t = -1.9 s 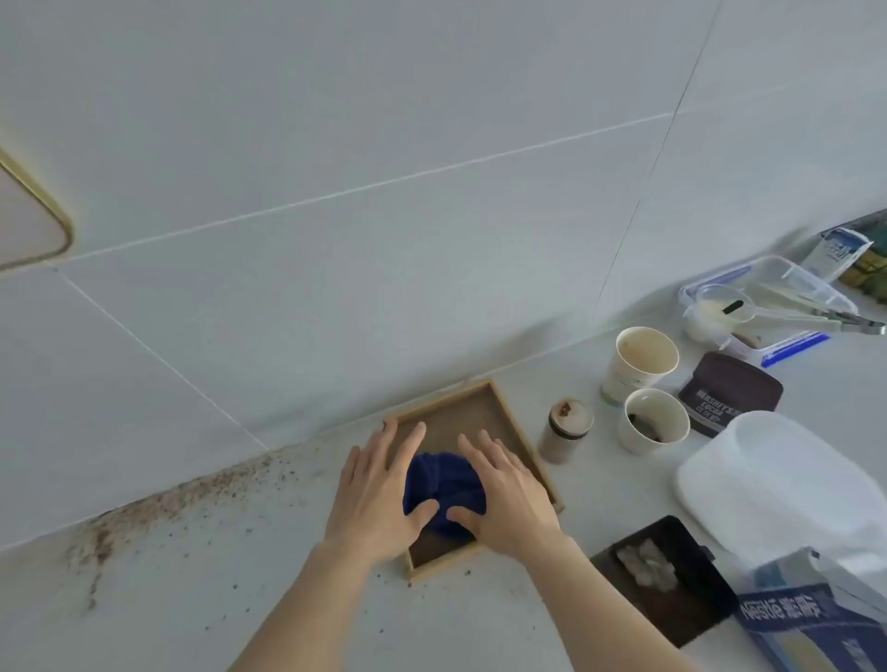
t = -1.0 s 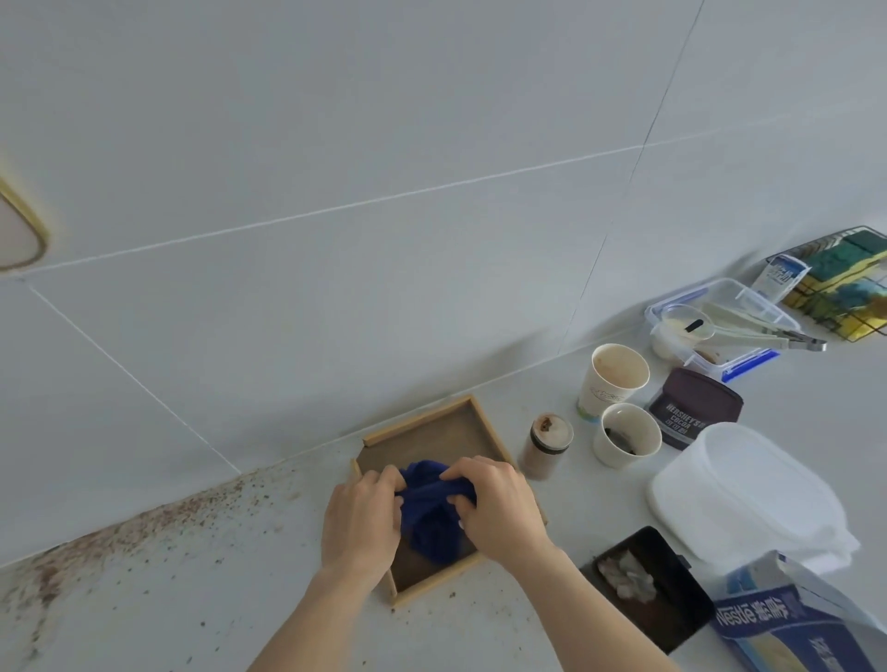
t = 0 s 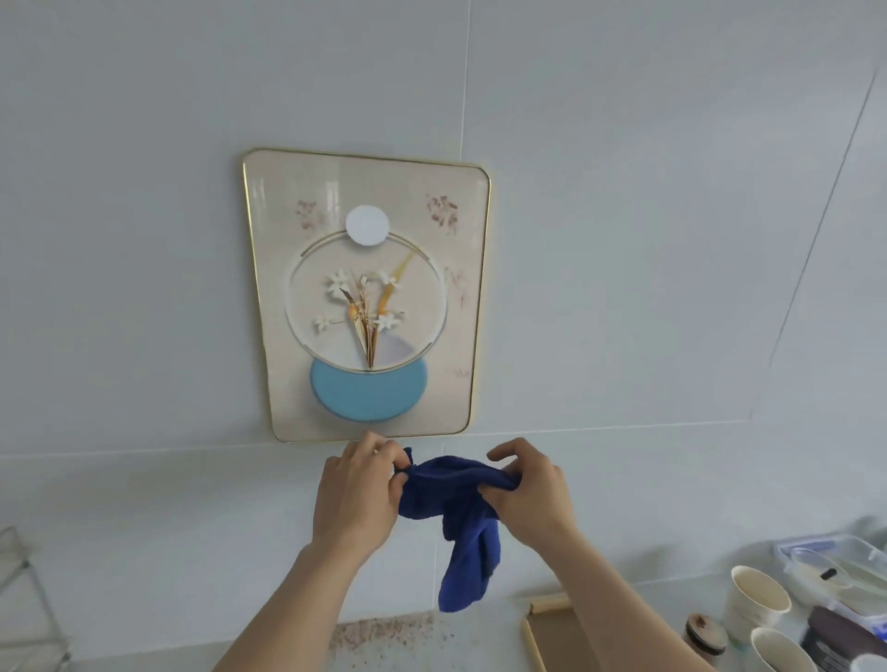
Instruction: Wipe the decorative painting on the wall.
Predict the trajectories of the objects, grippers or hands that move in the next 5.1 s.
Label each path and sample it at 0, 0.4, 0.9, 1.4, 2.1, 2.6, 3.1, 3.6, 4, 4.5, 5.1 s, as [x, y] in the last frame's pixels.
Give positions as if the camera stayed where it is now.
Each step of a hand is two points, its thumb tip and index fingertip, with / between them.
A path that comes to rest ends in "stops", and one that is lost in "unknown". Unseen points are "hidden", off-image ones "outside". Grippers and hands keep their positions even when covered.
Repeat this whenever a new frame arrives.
blue rag: [459, 510] [442, 488] [453, 449] [471, 416] [446, 357] [451, 387] [490, 407] [452, 268] [455, 320] [467, 283] [477, 223]
left hand: [402, 462]/[405, 460] [408, 452]/[412, 452] [441, 407]/[422, 392] [434, 436]/[445, 378] [413, 348]/[410, 309] [413, 350]/[409, 309] [412, 349]/[410, 305] [411, 334]/[393, 283] stops
right hand: [490, 487]/[489, 463] [473, 449]/[479, 432] [501, 399]/[459, 425] [481, 403]/[490, 377] [443, 372]/[440, 347] [481, 397]/[440, 395] [493, 411]/[484, 379] [459, 276]/[452, 246] [467, 322]/[450, 313] [484, 297]/[469, 265] [487, 236]/[489, 198]

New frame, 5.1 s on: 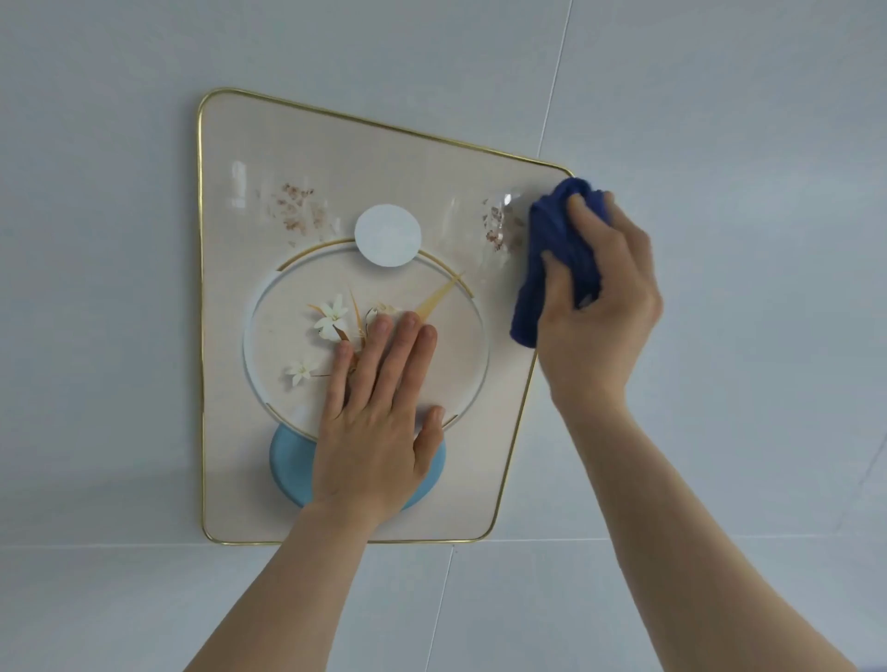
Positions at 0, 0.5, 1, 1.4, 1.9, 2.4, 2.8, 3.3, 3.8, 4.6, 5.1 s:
blue rag: [559, 252] [497, 221] [486, 273] [544, 208] [485, 322] [482, 405] [361, 187] [286, 195] [293, 217] [292, 223] [328, 303]
left hand: [431, 398]/[417, 324] [429, 400]/[417, 325] [429, 400]/[417, 325] [428, 402]/[416, 327] [430, 402]/[414, 326] [402, 397]/[387, 331] [326, 329]/[187, 208] [318, 325]/[194, 223] [324, 333]/[195, 221] [324, 330]/[189, 222] [302, 368]/[185, 215]
right hand: [565, 272]/[577, 216] [496, 224]/[502, 168] [490, 279]/[460, 258] [560, 236]/[542, 177] [487, 343]/[453, 323] [496, 413]/[465, 380] [379, 204]/[366, 140] [263, 204]/[259, 144] [316, 242]/[256, 209] [302, 251]/[258, 218] [359, 340]/[290, 325]

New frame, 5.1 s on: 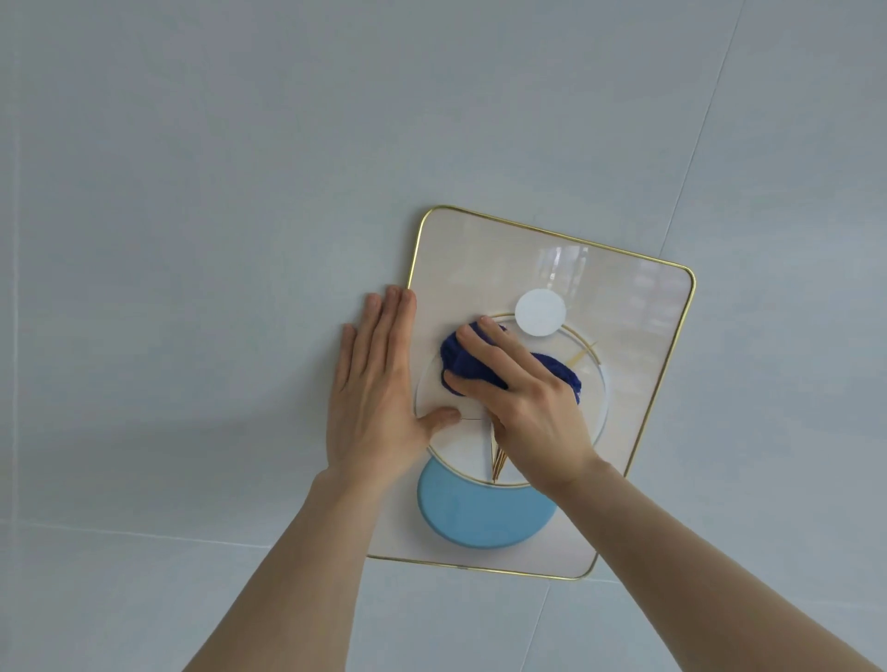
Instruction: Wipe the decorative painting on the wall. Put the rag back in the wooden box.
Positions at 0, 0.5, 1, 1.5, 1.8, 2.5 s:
blue rag: [485, 360] [530, 499] [591, 653] outside outside outside
left hand: [457, 411]/[396, 290] [426, 428]/[389, 322] [553, 621]/[550, 558] outside outside outside
right hand: [505, 391]/[458, 377] [555, 504]/[514, 500] [581, 633]/[601, 574] outside outside outside

